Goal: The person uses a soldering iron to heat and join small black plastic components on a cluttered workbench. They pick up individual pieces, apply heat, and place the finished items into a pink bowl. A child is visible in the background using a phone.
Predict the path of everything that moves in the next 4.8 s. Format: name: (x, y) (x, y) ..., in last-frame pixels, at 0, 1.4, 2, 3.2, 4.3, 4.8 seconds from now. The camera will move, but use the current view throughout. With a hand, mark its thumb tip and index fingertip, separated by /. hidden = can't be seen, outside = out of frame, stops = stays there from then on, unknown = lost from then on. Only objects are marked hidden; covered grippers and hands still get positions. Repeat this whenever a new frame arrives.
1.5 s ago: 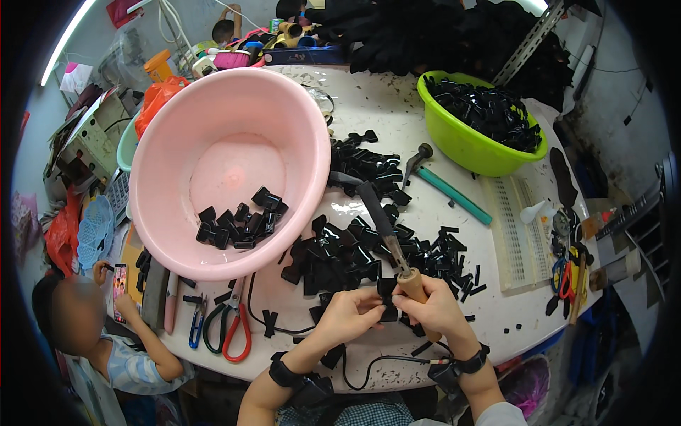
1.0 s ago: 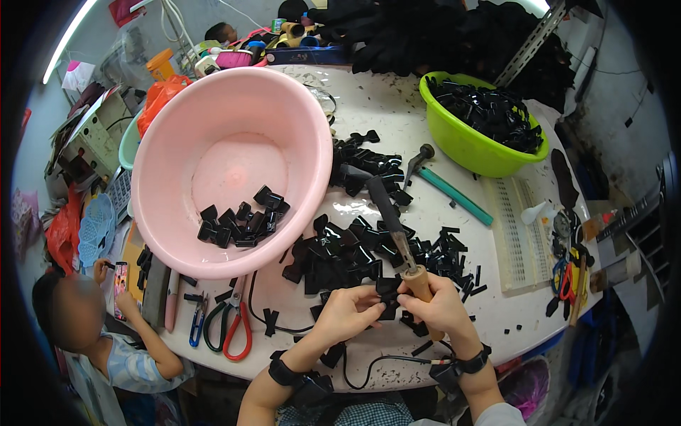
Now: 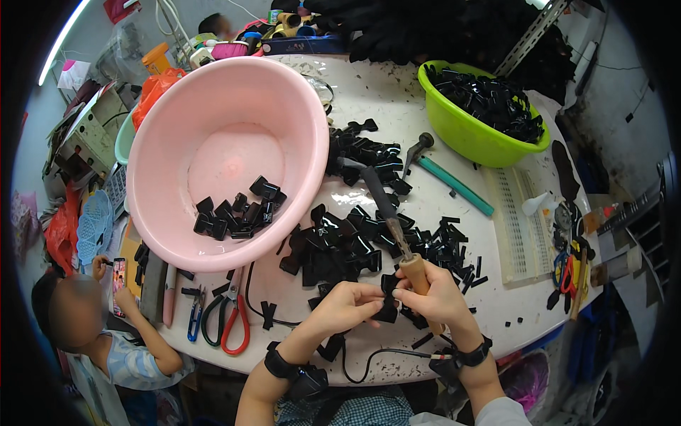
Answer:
soldering iron with wooden handle: (397, 232) (452, 278) (444, 335) (441, 334) (430, 318) (424, 319)
glossy black bow: (388, 297) (377, 280) (382, 287) (387, 285) hidden hidden
glossy black bow: (331, 347) (331, 347) (331, 347) (331, 347) (316, 341) (313, 339)
left hand: (382, 303)/(391, 295) (378, 287)/(382, 283) (380, 291)/(379, 291) (385, 290)/(378, 290) (304, 346)/(312, 335) (302, 344)/(306, 334)
right hand: (398, 294)/(401, 275) (429, 324)/(438, 313) (445, 373)/(455, 361) (440, 369)/(450, 360) (418, 360)/(422, 357) (415, 361)/(420, 357)

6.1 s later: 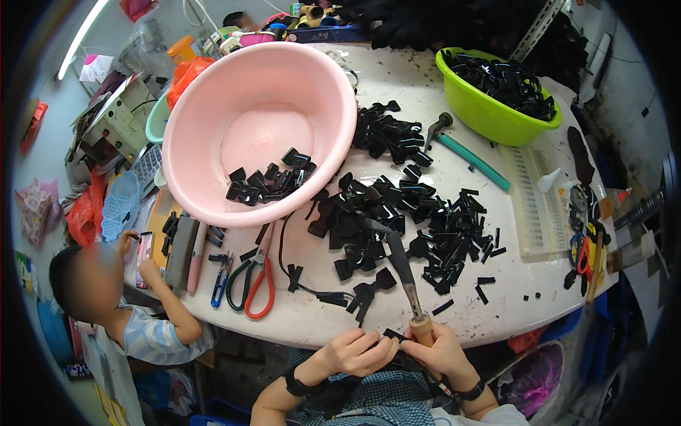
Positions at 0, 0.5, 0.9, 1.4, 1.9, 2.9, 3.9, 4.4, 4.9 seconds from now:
soldering iron with wooden handle: (411, 291) (430, 297) (420, 296) (414, 270) (418, 269) (442, 280) (442, 305) (434, 342) (430, 341)
glossy black bow: hidden (368, 323) (392, 326) (393, 326) (397, 330) (397, 336) (394, 331) (359, 311) (363, 310)
left hand: (382, 345)/(393, 341) (390, 336)/(390, 323) (393, 344)/(388, 320) (393, 342)/(389, 320) (388, 329)/(387, 324) (397, 337)/(401, 326) (394, 335)/(398, 322) (358, 315)/(359, 299) (361, 314)/(362, 304)
right hand: (402, 346)/(406, 336) (416, 338)/(420, 332) (411, 338)/(415, 330) (400, 330)/(410, 312) (401, 332)/(411, 314) (411, 339)/(421, 323) (419, 350)/(434, 338) (438, 372)/(450, 356) (434, 370)/(447, 356)

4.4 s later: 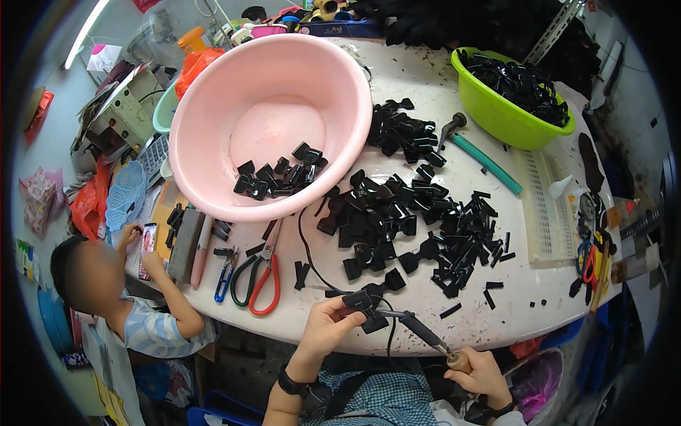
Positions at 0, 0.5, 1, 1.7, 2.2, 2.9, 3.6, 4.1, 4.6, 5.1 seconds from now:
soldering iron with wooden handle: (439, 345) (435, 344) (491, 289) (488, 290) (490, 289) (468, 284) (451, 277) (447, 267) (446, 265) (452, 271)
glossy black bow: (366, 312) (370, 311) (344, 277) hidden hidden hidden hidden hidden hidden hidden
glossy black bow: hidden hidden hidden (379, 253) (449, 292) (419, 333) (408, 318) (414, 318) stops
small black strip: (450, 311) (450, 311) (450, 311) (450, 311) (458, 311) (438, 332) hidden hidden hidden hidden
left hand: (365, 316)/(367, 300) (368, 315)/(370, 305) (339, 282)/(335, 282) (368, 257)/(377, 240) (444, 319)/(444, 308) (432, 348)/(426, 339) (405, 320)/(416, 316) (407, 327)/(418, 326) (407, 330)/(419, 320) (411, 323)/(420, 325)
right hand: (442, 376)/(454, 361) (438, 373)/(452, 360) (476, 328)/(481, 329) (474, 329)/(477, 328) (474, 327)/(477, 327) (435, 341)/(443, 331) (419, 336)/(428, 324) (417, 323)/(428, 313) stops

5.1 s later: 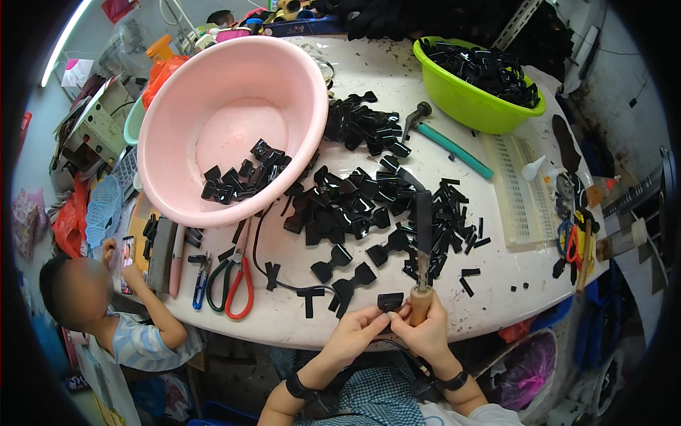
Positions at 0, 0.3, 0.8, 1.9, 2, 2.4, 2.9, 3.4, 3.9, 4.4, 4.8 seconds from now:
soldering iron with wooden handle: (424, 261) (439, 280) (426, 333) (436, 316) (449, 307) (439, 274) (435, 272) (424, 276) (430, 266) (432, 267) (423, 277)
glossy black bow: (389, 311) (373, 308) (354, 292) (332, 290) (331, 290) (372, 325) (385, 327) (390, 332) (376, 333) (380, 333) (390, 336)
left hand: (386, 317)/(397, 318) (374, 309)/(385, 300) (348, 297)/(348, 295) (338, 294)/(343, 289) (336, 295)/(342, 289) (365, 323)/(377, 326) (377, 330)/(388, 326) (382, 339)/(393, 327) (366, 333)/(385, 327) (370, 336)/(386, 330) (381, 346)/(392, 332)
right hand: (394, 314)/(408, 302) (408, 328)/(424, 320) (425, 364)/(439, 351) (432, 353)/(440, 341) (437, 347)/(445, 338) (409, 328)/(415, 319) (401, 324)/(407, 315) (399, 320)/(409, 313) (401, 324)/(412, 314) (400, 326)/(411, 315) (396, 324)/(407, 314)

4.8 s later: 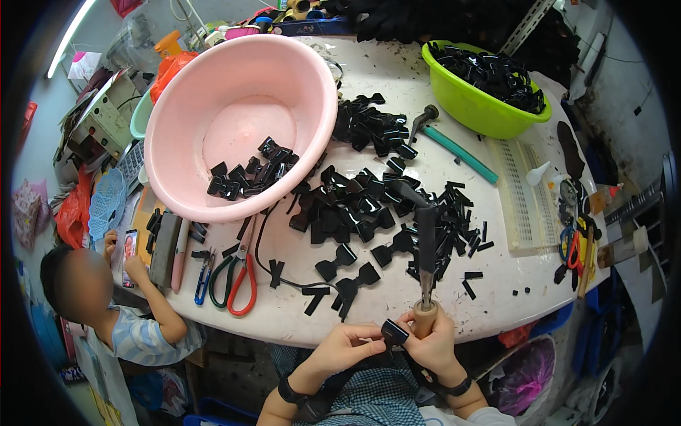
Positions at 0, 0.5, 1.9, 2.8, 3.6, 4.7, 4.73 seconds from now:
soldering iron with wooden handle: (427, 278) (445, 270) (452, 266) (437, 258) (435, 258) (428, 268) (428, 268)
glossy black bow: (393, 337) (300, 303) (367, 319) (389, 315) (390, 319) (389, 327) (388, 327)
small black strip: (314, 305) hidden (402, 334) hidden hidden hidden hidden
left hand: (383, 346)/(394, 332) (313, 311)/(307, 298) (385, 321)/(390, 306) (392, 334)/(388, 311) (387, 323)/(389, 314) (389, 332)/(390, 320) (389, 332)/(390, 320)
right hand: (398, 324)/(409, 315) (421, 319)/(429, 311) (417, 327)/(429, 313) (398, 316)/(412, 304) (400, 319)/(412, 306) (399, 328)/(410, 314) (400, 329)/(410, 315)

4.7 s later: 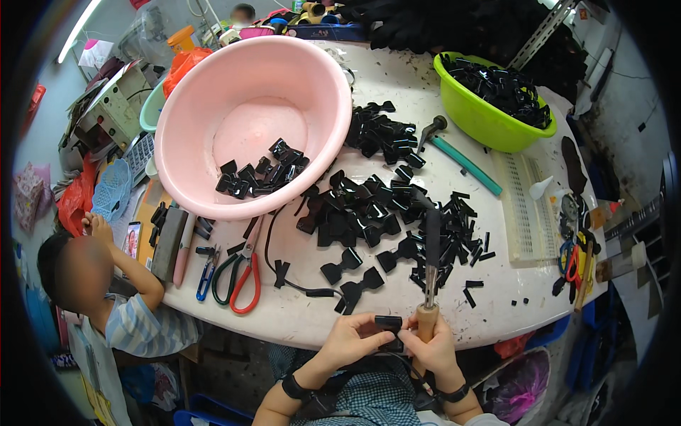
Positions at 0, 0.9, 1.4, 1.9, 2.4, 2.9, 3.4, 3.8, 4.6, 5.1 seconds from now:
soldering iron with wooden handle: (431, 275) (425, 273) (443, 300) (431, 340) (426, 338) (469, 291) (466, 291) (467, 289) (474, 288) (470, 282)
glossy black bow: (389, 331) (387, 336) (384, 322) (359, 302) (361, 301) (330, 285) hidden hidden hidden hidden
glossy black bow: (342, 265) (342, 265) (342, 265) (342, 265) (342, 265) (342, 265) (345, 263) hidden hidden (397, 310)
left hand: (390, 336)/(391, 324) (389, 338)/(391, 327) (383, 326)/(386, 314) (357, 307)/(361, 292) (358, 306)/(360, 295) (328, 292)/(325, 287) (347, 276)/(341, 256) (377, 275)/(381, 261) (408, 272)/(416, 267) (412, 326)/(408, 320)
right hand: (401, 333)/(411, 320) (399, 344)/(408, 324) (416, 341)/(429, 331) (436, 369)/(444, 353) (430, 366)/(441, 352) (459, 331)/(463, 331) (455, 331)/(459, 330) (455, 329)/(458, 329) (456, 328)/(461, 328) (443, 329)/(451, 324)

